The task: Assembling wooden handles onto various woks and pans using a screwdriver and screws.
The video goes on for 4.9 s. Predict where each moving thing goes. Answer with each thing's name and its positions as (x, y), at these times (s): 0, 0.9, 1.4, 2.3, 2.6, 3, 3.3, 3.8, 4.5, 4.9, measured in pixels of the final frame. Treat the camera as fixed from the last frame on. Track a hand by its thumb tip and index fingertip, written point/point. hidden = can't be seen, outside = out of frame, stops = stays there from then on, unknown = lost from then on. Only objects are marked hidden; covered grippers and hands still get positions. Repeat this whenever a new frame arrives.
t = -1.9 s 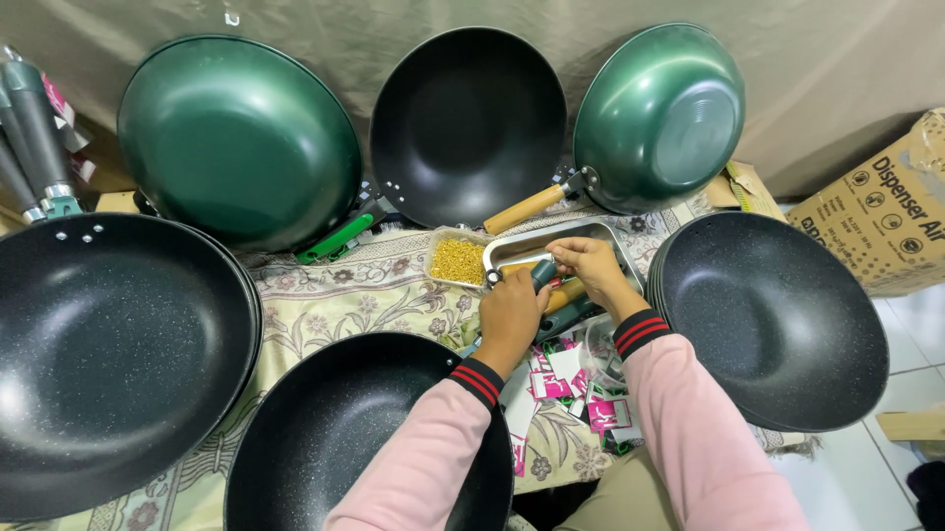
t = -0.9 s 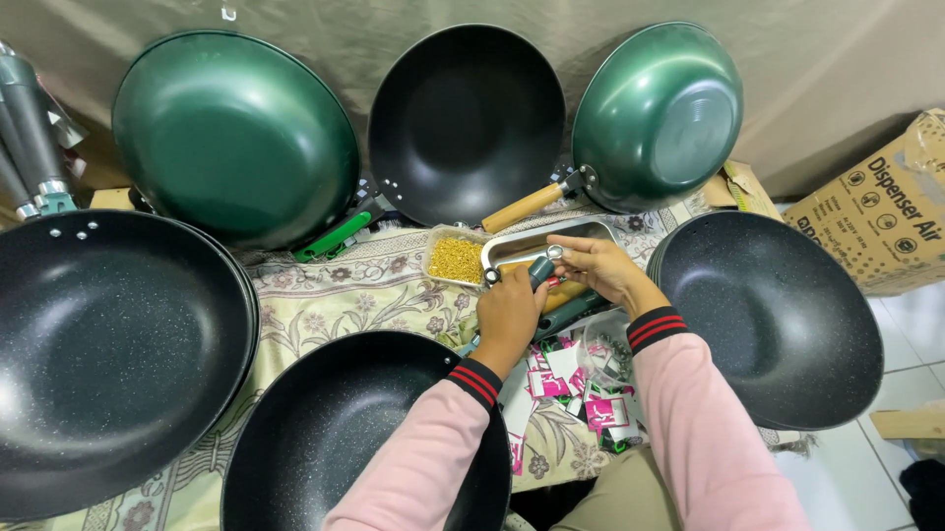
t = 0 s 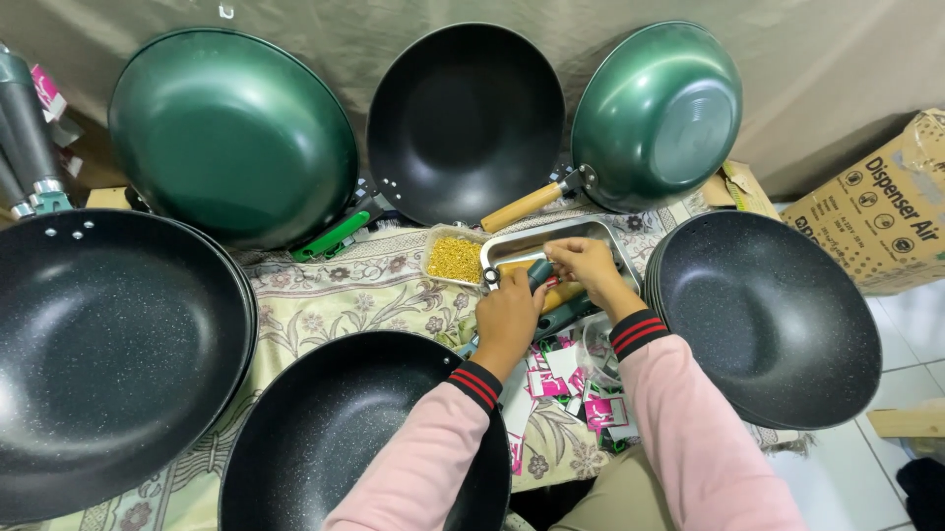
right hand: (543, 248)/(546, 245) (562, 232)/(561, 226) (560, 246)/(555, 231) (558, 242)/(556, 229) (563, 248)/(553, 232) stops

